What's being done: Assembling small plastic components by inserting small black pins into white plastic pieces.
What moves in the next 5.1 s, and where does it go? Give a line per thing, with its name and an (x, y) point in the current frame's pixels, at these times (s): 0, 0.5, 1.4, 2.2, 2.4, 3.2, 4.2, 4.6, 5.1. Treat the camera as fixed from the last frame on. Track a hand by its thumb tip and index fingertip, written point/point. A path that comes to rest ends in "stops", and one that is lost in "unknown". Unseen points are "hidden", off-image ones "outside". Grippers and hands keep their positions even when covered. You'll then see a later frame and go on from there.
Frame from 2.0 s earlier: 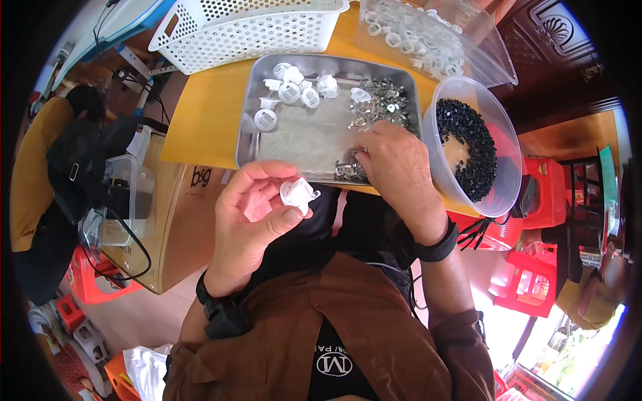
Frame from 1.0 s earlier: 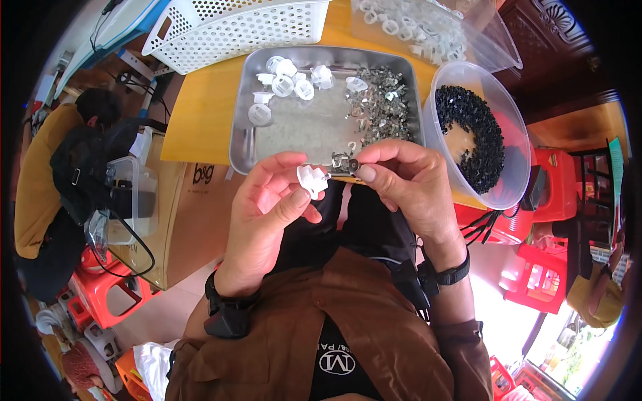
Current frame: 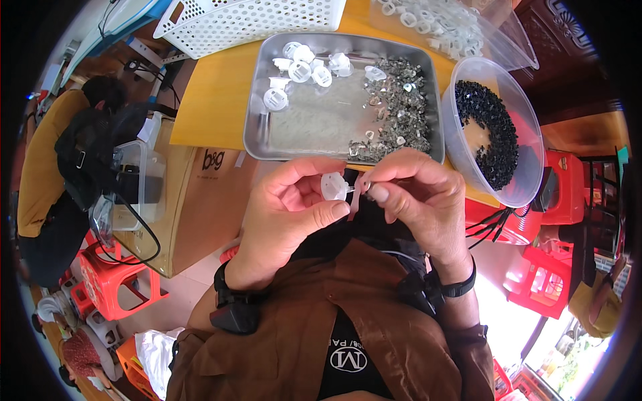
white round plastic socket: (335, 186) (340, 191) (348, 198) (353, 202) (353, 204) (357, 205) stops
small metal clip: (367, 187) (367, 184) (366, 196) (362, 204) (359, 203) hidden hidden hidden hidden
left hand: (344, 209)/(338, 162) (345, 218)/(341, 165) (354, 221)/(349, 180) (356, 225)/(349, 194) (358, 229)/(354, 194) (359, 229)/(355, 191) (358, 218)/(355, 172) (349, 208)/(356, 177) (352, 219)/(357, 179)
right hand: (368, 198)/(367, 184) (371, 194)/(375, 182) (366, 194)/(374, 185) (358, 206)/(371, 191) (361, 212)/(373, 197) (372, 199)/(381, 199) (368, 218)/(376, 187) (366, 223)/(374, 191) (368, 215)/(374, 196)

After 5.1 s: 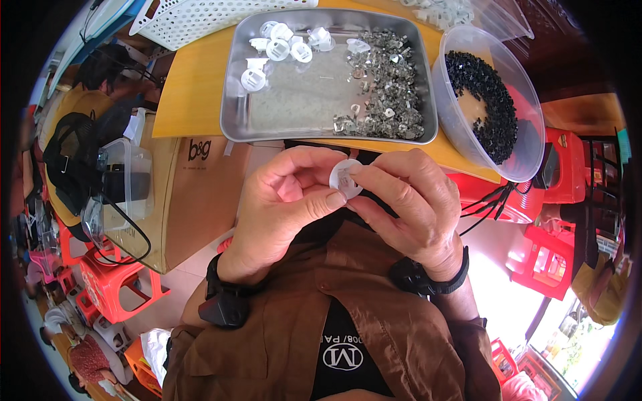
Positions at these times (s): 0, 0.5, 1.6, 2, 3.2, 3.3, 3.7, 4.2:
white round plastic socket: (347, 178) (348, 182) (342, 165) (357, 174) (321, 169) (337, 167) (354, 174) (358, 171)
left hand: (338, 198)/(341, 153) (343, 201)/(343, 163) (338, 175)/(338, 152) (346, 187)/(350, 163) (310, 171)/(317, 153) (320, 172)/(326, 142) (340, 186)/(344, 150) (344, 180)/(344, 158)
right hand: (358, 193)/(360, 170) (367, 198)/(363, 173) (348, 171)/(358, 150) (355, 174)/(371, 162) (481, 126)/(476, 121) (480, 125)/(476, 122) (488, 121)/(486, 119) (461, 178)/(483, 170)

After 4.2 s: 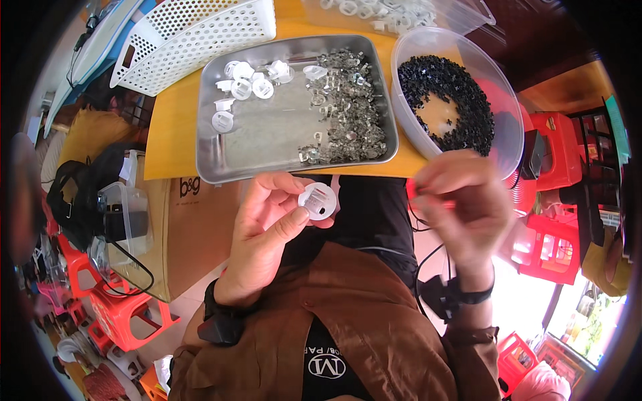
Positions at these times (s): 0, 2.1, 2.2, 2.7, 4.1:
white round plastic socket: (317, 200) (323, 213) (322, 213) (326, 216) (328, 210)
small black pin: (417, 191) (341, 207) (337, 207) (335, 208) (331, 201)
left hand: (304, 211)/(304, 189) (318, 227)/(310, 177) (318, 228)/(307, 177) (319, 230)/(315, 187) (323, 226)/(323, 195)
right hand: (419, 193)/(439, 182) (351, 212)/(356, 201) (348, 213)/(350, 202) (347, 212)/(348, 203) (343, 203)/(345, 193)

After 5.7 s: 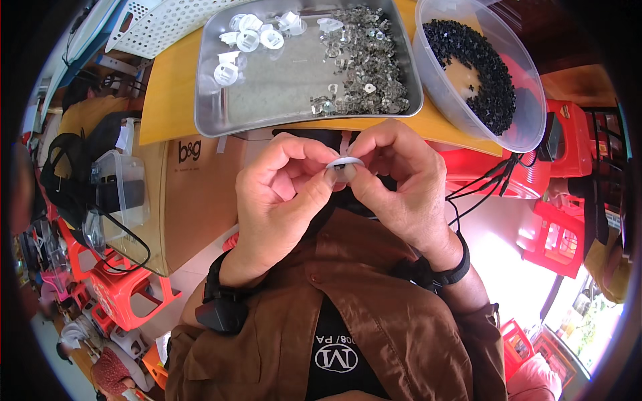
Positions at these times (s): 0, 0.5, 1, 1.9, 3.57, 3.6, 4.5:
white round plastic socket: (344, 165) (346, 166) (345, 161) (356, 171) (325, 167) (325, 167) (332, 172)
small black pin: (341, 166) (344, 162) hidden hidden (323, 166) (323, 166) hidden
left hand: (332, 174)/(329, 159) (342, 179)/(334, 158) (337, 171)/(335, 152) (344, 185)/(346, 167) (328, 173)/(323, 151) (326, 173)/(321, 153) (322, 170)/(324, 165)
right hand: (348, 166)/(358, 154) (351, 162)/(359, 147) (353, 167)/(354, 140) (368, 167)/(373, 153) (339, 177)/(342, 152) (339, 179)/(341, 153) (334, 181)/(341, 156)

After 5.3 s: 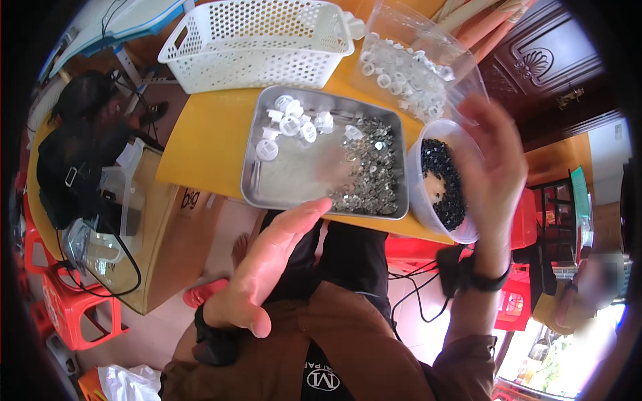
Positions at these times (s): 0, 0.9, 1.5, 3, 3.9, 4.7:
white round plastic socket: (267, 149) (267, 149) (267, 149) (347, 250) (293, 241) (329, 236)
left hand: (279, 336)/(320, 213) outside/(295, 385) (278, 260)/(263, 233) (332, 254)/(337, 231) (265, 235)/(298, 228) (310, 239)/(325, 214)
right hand: (459, 133)/(472, 101) (373, 186)/(370, 168) (328, 166)/(326, 151) (353, 245)/(354, 240) (338, 189)/(336, 186) (373, 195)/(377, 188)

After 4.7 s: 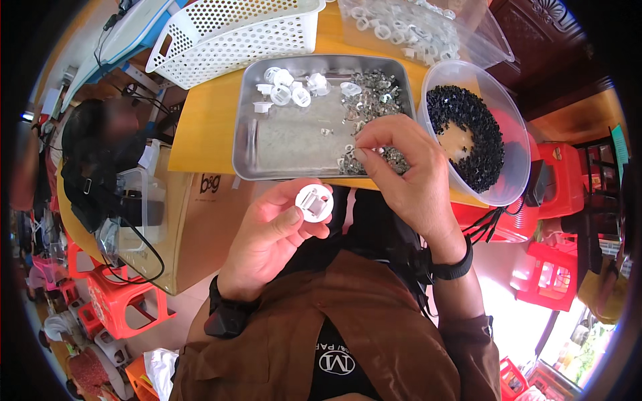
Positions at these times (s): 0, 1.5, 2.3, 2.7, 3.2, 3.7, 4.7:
white round plastic socket: (314, 203) (328, 218) (311, 218) (317, 222) (319, 221) (329, 210) (330, 212)
small metal clip: (355, 149) (331, 218) hidden hidden hidden hidden hidden
left hand: (291, 207)/(314, 179) (312, 220)/(325, 198) (307, 219)/(314, 196) (310, 216)/(317, 204) (317, 216)/(314, 204) (317, 219)/(318, 186) (309, 215)/(323, 189)
right hand: (368, 153)/(370, 144) (344, 215)/(347, 210) (345, 239)/(335, 212) (341, 243)/(333, 223) (347, 243)/(340, 216) (356, 230)/(345, 203) (358, 226)/(360, 198)

